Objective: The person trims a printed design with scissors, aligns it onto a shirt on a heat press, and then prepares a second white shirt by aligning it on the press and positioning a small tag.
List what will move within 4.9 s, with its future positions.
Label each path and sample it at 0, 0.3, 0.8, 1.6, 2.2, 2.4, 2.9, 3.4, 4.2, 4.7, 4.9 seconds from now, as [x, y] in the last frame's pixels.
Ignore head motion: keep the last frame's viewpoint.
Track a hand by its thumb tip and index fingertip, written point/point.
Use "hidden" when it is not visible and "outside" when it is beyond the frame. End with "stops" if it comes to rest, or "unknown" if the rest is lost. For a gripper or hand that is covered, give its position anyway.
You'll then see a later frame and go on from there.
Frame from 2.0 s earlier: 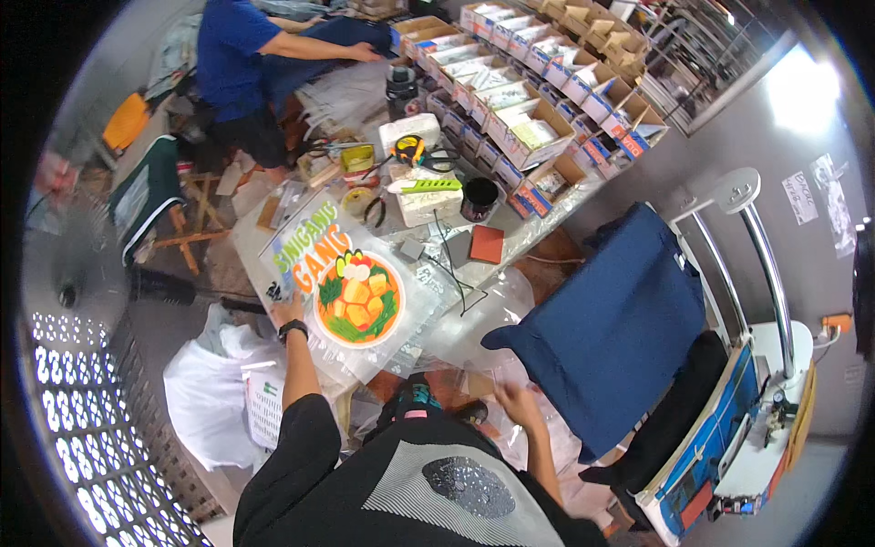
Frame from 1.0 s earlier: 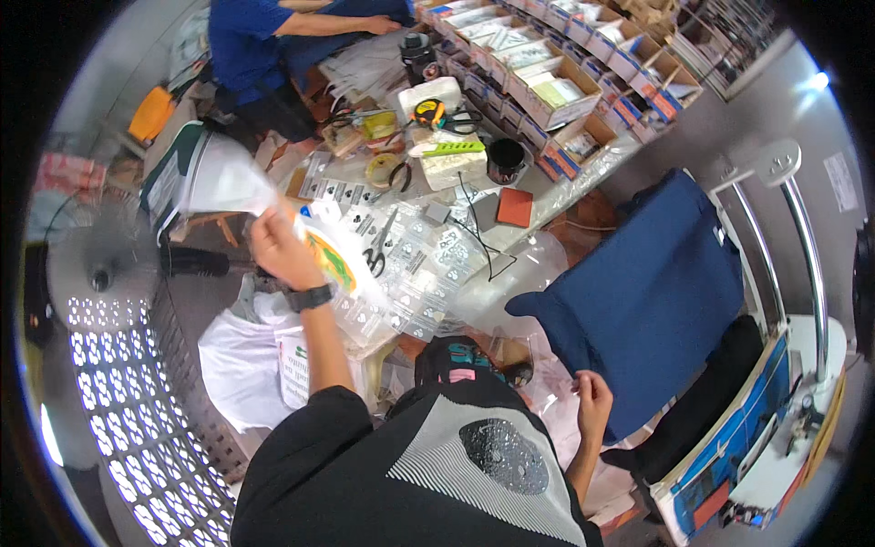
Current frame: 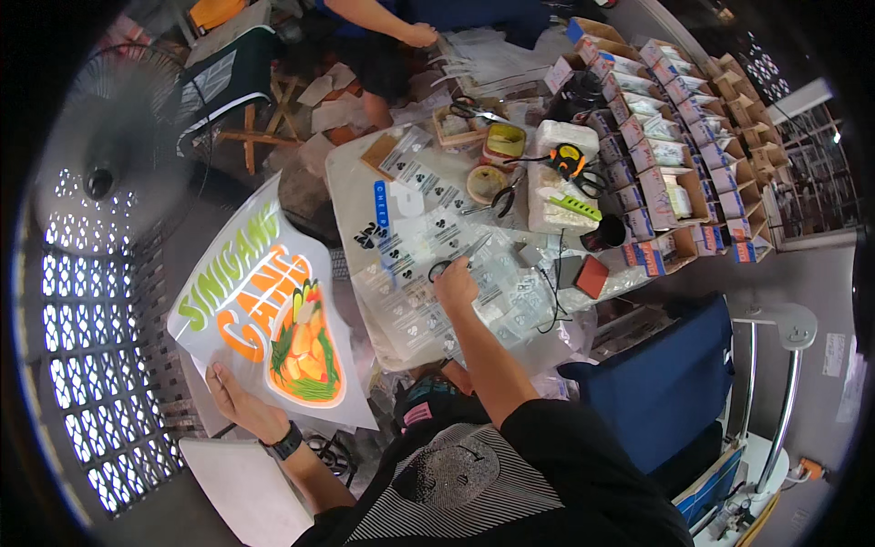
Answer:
Sinigang Gang printed transfer sheet: [271, 312] [301, 294] [675, 322] [660, 385] [656, 389] stops
black-handled scissors: [453, 264] [464, 250] [611, 474] [616, 479] [617, 473] [616, 473] [620, 473] [635, 466] [652, 459] [663, 451] [671, 448]
left hand: [218, 369]/[217, 357] [228, 325]/[222, 311] [648, 386]/[657, 379] [637, 428]/[659, 405] [625, 433]/[650, 410] [624, 437]/[651, 411] [619, 440]/[652, 411] stops
right hand: [437, 275]/[463, 265] [439, 265]/[472, 248] [568, 470]/[585, 449] [588, 466]/[583, 455] [586, 455]/[584, 450] [585, 455]/[582, 451] [589, 456]/[604, 451] [609, 450]/[618, 445] [637, 439]/[641, 434] [652, 432]/[654, 426] [661, 428]/[661, 421]

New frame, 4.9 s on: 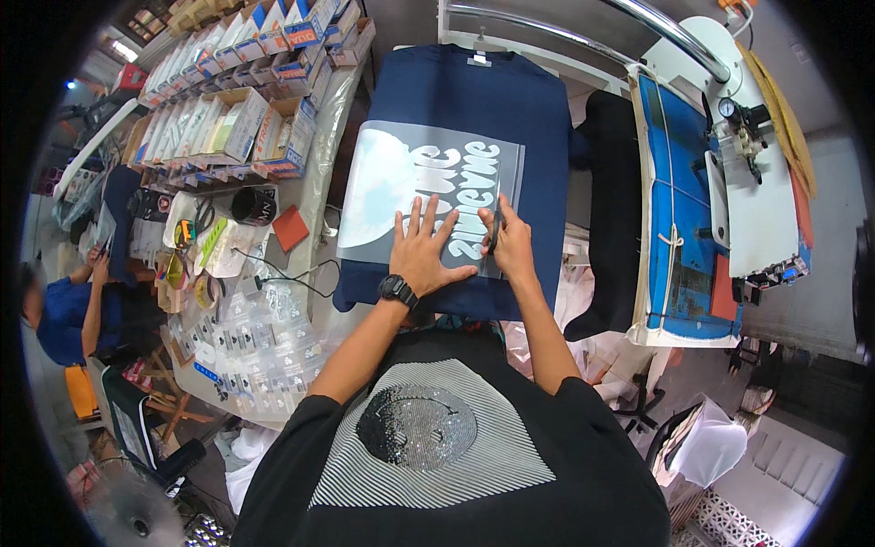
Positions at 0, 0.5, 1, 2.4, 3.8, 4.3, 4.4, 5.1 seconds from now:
Sinigang Gang printed transfer sheet: [429, 194] [430, 196] [438, 167] [434, 170] [434, 171] [438, 167] stops
black-handled scissors: [498, 213] [500, 176] [500, 323] [478, 318] [487, 247] [500, 201] [500, 193] [516, 99]
left hand: [473, 270]/[457, 210] [473, 271]/[459, 211] [419, 238]/[418, 218] [472, 254]/[462, 214] [471, 270]/[459, 215] [474, 274]/[460, 216] stops
right hand: [480, 208]/[489, 194] [496, 198]/[502, 163] [484, 346]/[492, 330] [458, 327]/[465, 321] [471, 245]/[492, 227] [481, 194]/[498, 183] [483, 184]/[499, 175] [506, 119]/[522, 98]

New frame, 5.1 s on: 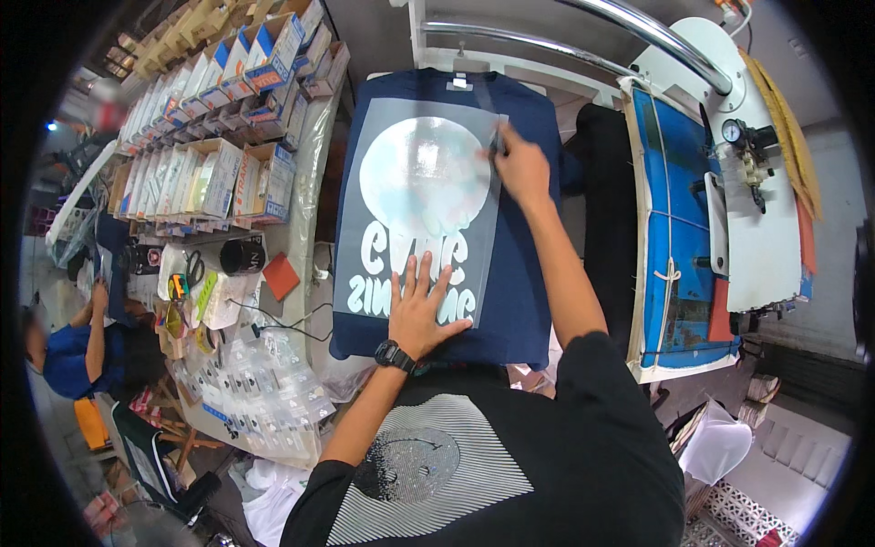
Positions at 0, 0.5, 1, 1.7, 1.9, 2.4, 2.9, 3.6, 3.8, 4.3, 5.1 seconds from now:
Sinigang Gang printed transfer sheet: [417, 208] [399, 213] [383, 215] [404, 241] [405, 245] [408, 244] [407, 243] [405, 240] [407, 243] [394, 218] [403, 223]
black-handled scissors: [494, 129] [546, 351] [496, 345] [473, 355] [469, 352] [470, 351] [471, 331] [477, 278] [482, 244] [533, 304] [466, 354]
left hand: [465, 323]/[449, 267] [416, 263]/[401, 252] [445, 261]/[430, 224] [445, 298]/[428, 256] [452, 300]/[439, 259] [461, 308]/[441, 260] unknown
right hand: [485, 152]/[501, 126] [533, 376]/[557, 348] [484, 356]/[489, 352] [462, 365]/[462, 357] [454, 363]/[458, 357] [452, 365]/[462, 351] [452, 343]/[475, 314] [458, 282]/[475, 258] [461, 239]/[478, 222] [509, 333]/[529, 301] [451, 365]/[456, 355]

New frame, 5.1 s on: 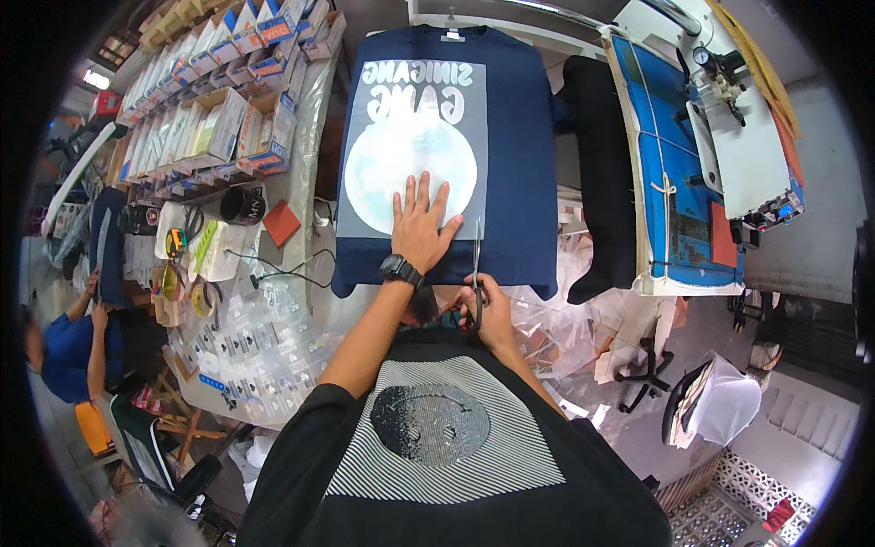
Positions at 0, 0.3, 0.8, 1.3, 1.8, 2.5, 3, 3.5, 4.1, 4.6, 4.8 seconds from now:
Sinigang Gang printed transfer sheet: [410, 148] [413, 149] [412, 149] [411, 150] [412, 147] [400, 148] [393, 148] [298, 136] [231, 476] [420, 268] [489, 204]
black-handled scissors: [476, 278] [475, 276] [477, 265] [482, 234] [482, 186] [488, 72] [583, 289] [567, 239] [263, 322] [262, 340] [262, 340]
right hand: [462, 287]/[465, 283] [459, 287]/[465, 282] [459, 281]/[480, 254] [465, 235]/[482, 213] [463, 185]/[479, 169] [468, 77]/[483, 67] [569, 320]/[588, 309] [558, 276]/[572, 258] [283, 325]/[282, 319] [469, 248]/[429, 273] [567, 272]/[504, 249]

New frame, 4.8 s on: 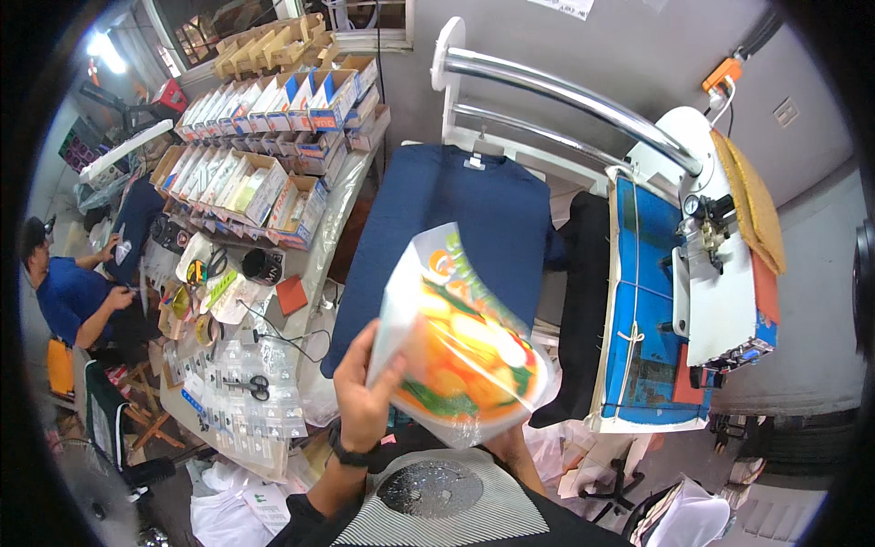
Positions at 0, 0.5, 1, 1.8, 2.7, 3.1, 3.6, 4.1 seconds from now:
Sinigang Gang printed transfer sheet: [458, 342] [450, 301] [451, 280] [450, 271] stops
left hand: [401, 359]/[385, 321] [382, 333]/[397, 334] [390, 331]/[393, 338] [379, 336]/[380, 341] stops
right hand: [514, 404]/[469, 375] [495, 351]/[490, 348] [495, 358]/[493, 362] stops

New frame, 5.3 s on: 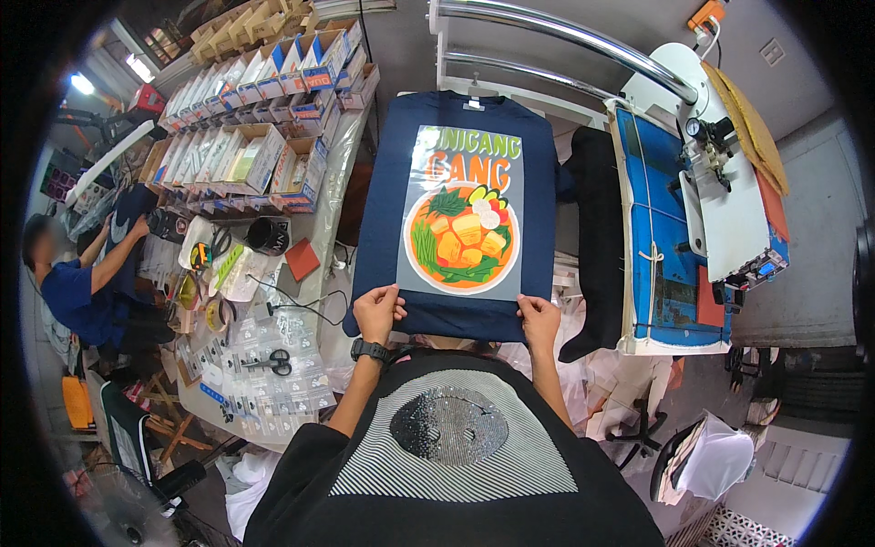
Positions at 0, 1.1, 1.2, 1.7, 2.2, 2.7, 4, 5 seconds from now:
right hand: [520, 295]/[519, 302] [571, 330]/[564, 333] [566, 326]/[563, 331] [553, 330]/[549, 336] [569, 304]/[572, 296] [510, 266]/[517, 246] stops

